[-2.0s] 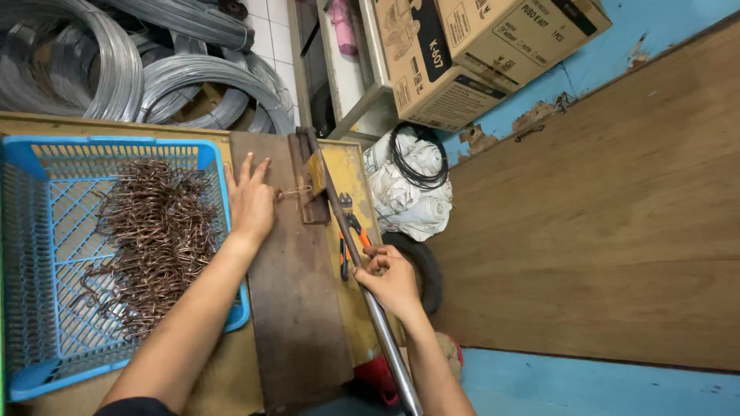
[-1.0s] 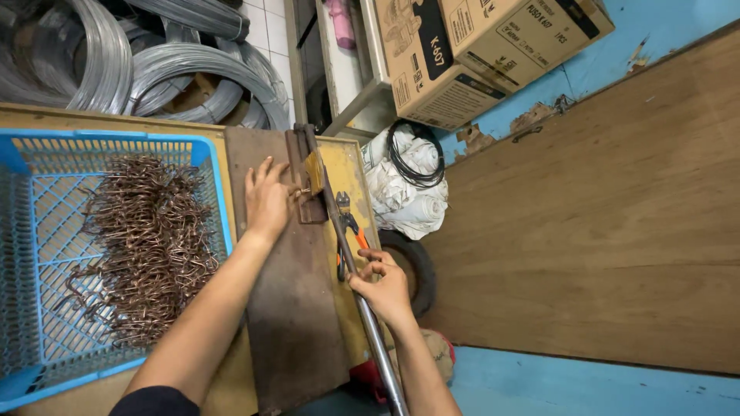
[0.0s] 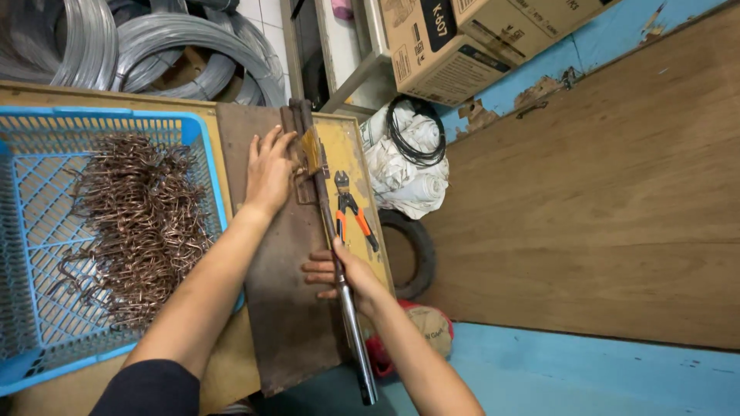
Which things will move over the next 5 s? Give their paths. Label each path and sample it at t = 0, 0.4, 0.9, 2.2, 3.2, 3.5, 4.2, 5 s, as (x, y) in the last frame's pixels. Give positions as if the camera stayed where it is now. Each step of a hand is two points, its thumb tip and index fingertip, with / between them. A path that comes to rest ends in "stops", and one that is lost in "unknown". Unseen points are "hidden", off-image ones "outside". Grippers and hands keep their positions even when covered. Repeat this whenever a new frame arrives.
long steel bender lever with yellow plate: (333, 243) (333, 237) (330, 235) (329, 235) (352, 232) (332, 241) (326, 231) (326, 231)
small copper wire piece: (301, 172) (301, 169) (303, 168) hidden (312, 203) (281, 239) (182, 210) hidden
left hand: (304, 170)/(300, 169) (302, 168)/(301, 165) (301, 165)/(300, 166) (299, 164)/(298, 159) (307, 207)/(306, 203) (269, 252)/(266, 246) (166, 213)/(167, 213) (62, 247)/(66, 232)
right hand: (337, 238)/(311, 257) (335, 223)/(332, 265) (331, 230)/(324, 274) (328, 232)/(318, 268) (346, 234)/(358, 238) (330, 248)/(343, 251) (190, 200)/(198, 193) (184, 151)/(176, 141)

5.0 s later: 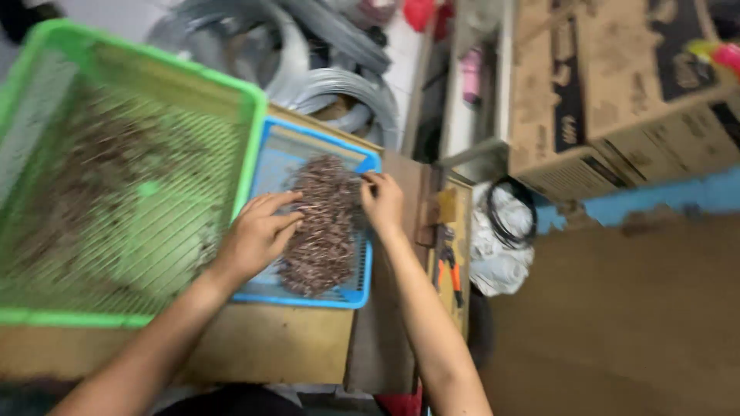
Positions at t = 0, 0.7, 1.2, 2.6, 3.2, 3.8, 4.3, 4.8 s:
small copper wire piece: hidden hidden hidden (170, 186) (153, 204) (164, 196) (233, 186) (405, 216)
left hand: (298, 226)/(304, 217) (79, 252)/(83, 245) (78, 249)/(81, 248) (142, 200)/(146, 190) (138, 208)/(144, 200) (139, 208)/(140, 195) (209, 189)/(206, 187) (398, 213)/(395, 214)
right hand: (364, 183)/(362, 175) (121, 212)/(138, 203) (134, 229)/(150, 226) (187, 179)/(189, 181) (156, 207)/(159, 187) (177, 189)/(177, 196) (274, 199)/(292, 170) (423, 270)/(462, 251)

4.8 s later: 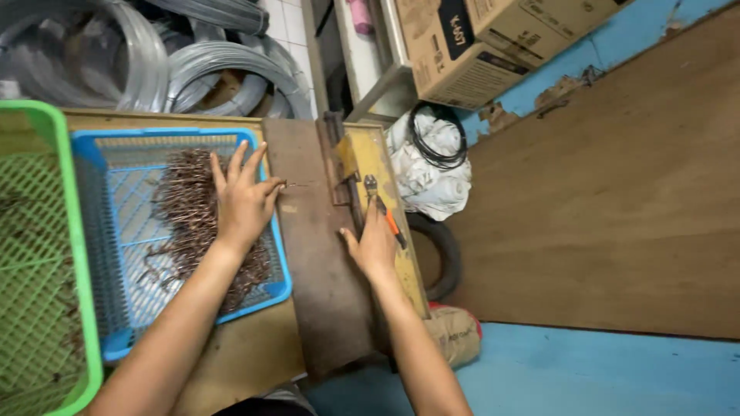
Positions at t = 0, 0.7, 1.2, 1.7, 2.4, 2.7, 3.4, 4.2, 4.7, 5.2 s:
long steel bender lever with yellow plate: (363, 239) (368, 243) (381, 234) (378, 233) (378, 229) (377, 228) (376, 230) (379, 229) (373, 232) (367, 236)
small copper wire piece: (295, 185) (320, 174) (321, 178) (322, 179) (322, 180) (322, 184) (325, 178) (330, 170) (332, 171) (335, 173)
left hand: (285, 184)/(282, 186) (312, 172)/(310, 181) (314, 180)/(308, 178) (309, 182)/(306, 182) (308, 187)/(308, 189) (306, 188)/(309, 195) (305, 186)/(307, 192) (310, 174)/(311, 177) (318, 176)/(321, 178) (327, 176)/(329, 180)
right hand: (342, 231)/(374, 197) (369, 255)/(374, 261) (384, 244)/(386, 250) (381, 245)/(384, 253) (383, 242)/(386, 252) (382, 241)/(386, 251) (379, 243)/(385, 253) (383, 243)/(387, 253) (378, 245)/(381, 255) (368, 247)/(372, 257)

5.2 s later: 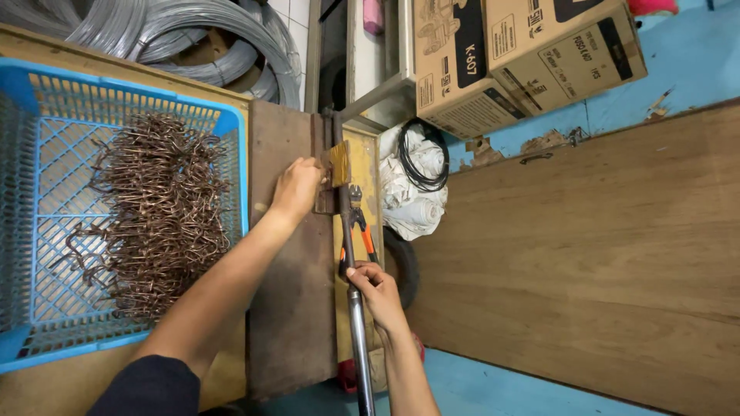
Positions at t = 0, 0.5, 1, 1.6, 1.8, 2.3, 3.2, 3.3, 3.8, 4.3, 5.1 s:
left hand: (317, 179)/(317, 183) (322, 182)/(322, 170) (332, 174)/(332, 168) (331, 178)/(327, 170) (330, 178)/(326, 168) (328, 172)/(328, 165) (334, 174)/(333, 170) (336, 177)/(332, 177) (331, 182)/(333, 182) (326, 182)/(326, 176) (322, 183)/(324, 176)
right hand: (349, 270)/(350, 280) (349, 271)/(348, 278) (359, 240)/(322, 274) (354, 236)/(340, 278) (350, 241)/(337, 281) (343, 238)/(322, 277) (343, 240)/(323, 272) (342, 243)/(325, 274) (345, 242)/(324, 278) (341, 246)/(325, 281) (353, 259)/(361, 266)

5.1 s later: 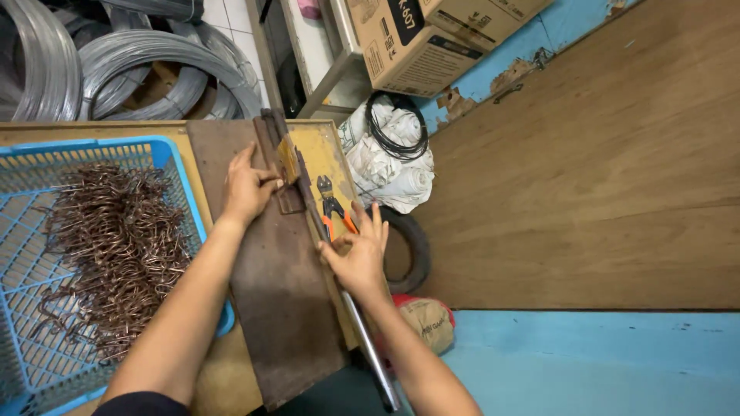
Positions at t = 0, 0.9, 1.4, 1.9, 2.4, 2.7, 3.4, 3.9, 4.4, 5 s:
small copper wire piece: (284, 185) (263, 235) hidden hidden hidden hidden hidden hidden hidden hidden
left hand: (280, 181)/(280, 174) (247, 246)/(247, 239) (164, 314)/(163, 307) (139, 321)/(141, 310) outside outside outside outside outside outside
right hand: (320, 246)/(332, 250) (315, 249)/(326, 250) (231, 290)/(234, 261) (176, 252)/(177, 243) outside outside outside outside outside outside

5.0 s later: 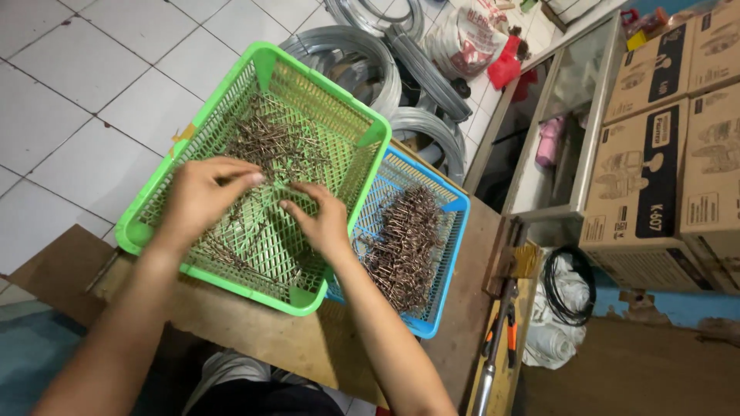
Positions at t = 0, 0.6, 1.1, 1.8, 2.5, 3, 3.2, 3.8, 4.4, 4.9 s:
long steel bender lever with yellow plate: (496, 337) (496, 337) (496, 337) (492, 339) (525, 347) (514, 342) stops
small copper wire piece: (273, 181) (326, 199) (416, 236) (499, 261) (493, 266) (503, 266) (500, 265) (501, 267) stops
left hand: (257, 178)/(259, 176) (308, 205)/(316, 196) (403, 237)/(413, 233) (492, 261)/(494, 259) (490, 264)/(492, 261) (500, 268)/(503, 266) (495, 267)/(498, 263) (500, 267)/(500, 263) (502, 267)/(503, 263) (505, 272)/(507, 267)
right hand: (281, 205)/(289, 186) (342, 197)/(340, 194) (426, 237)/(420, 235) (489, 359)/(489, 365) (525, 368)/(527, 368) (512, 365)/(514, 366) (506, 364)/(508, 365) (523, 348)/(509, 347) (530, 326)/(495, 351) (528, 327)/(500, 359)

